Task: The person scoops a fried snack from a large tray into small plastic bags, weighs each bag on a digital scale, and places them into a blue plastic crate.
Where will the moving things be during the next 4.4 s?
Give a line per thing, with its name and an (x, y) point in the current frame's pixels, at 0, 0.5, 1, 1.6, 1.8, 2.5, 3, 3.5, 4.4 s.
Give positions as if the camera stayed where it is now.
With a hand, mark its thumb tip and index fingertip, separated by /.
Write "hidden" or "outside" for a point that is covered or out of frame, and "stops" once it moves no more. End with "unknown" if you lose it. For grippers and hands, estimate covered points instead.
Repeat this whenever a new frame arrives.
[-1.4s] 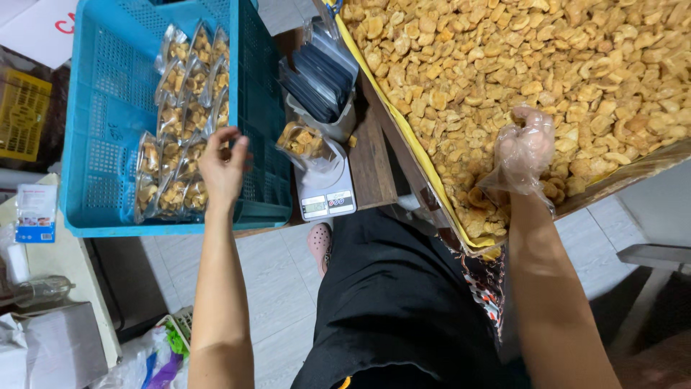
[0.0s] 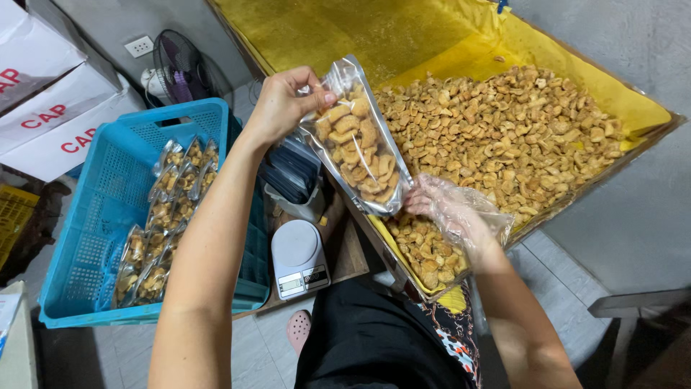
clear plastic pouch of fried snacks: (354, 140) (372, 248) (354, 194) (362, 171) (362, 171) (361, 170) (361, 179) (365, 176) (370, 215)
small handful of fried snack pieces: hidden hidden hidden hidden hidden (418, 176) (374, 151) hidden hidden
left hand: (334, 99)/(319, 103) (378, 199)/(363, 191) (351, 173)/(342, 169) (359, 166)/(345, 158) (360, 168)/(358, 143) (360, 171)/(362, 140) (367, 175)/(368, 134) (365, 177)/(359, 163) (364, 179)/(354, 179)
right hand: (420, 181)/(411, 187) (388, 203)/(379, 193) (424, 188)/(421, 188) (428, 173)/(421, 177) (410, 187)/(407, 190) (423, 176)/(417, 168) (381, 149)/(364, 134) (406, 149)/(385, 132) (372, 185)/(363, 176)

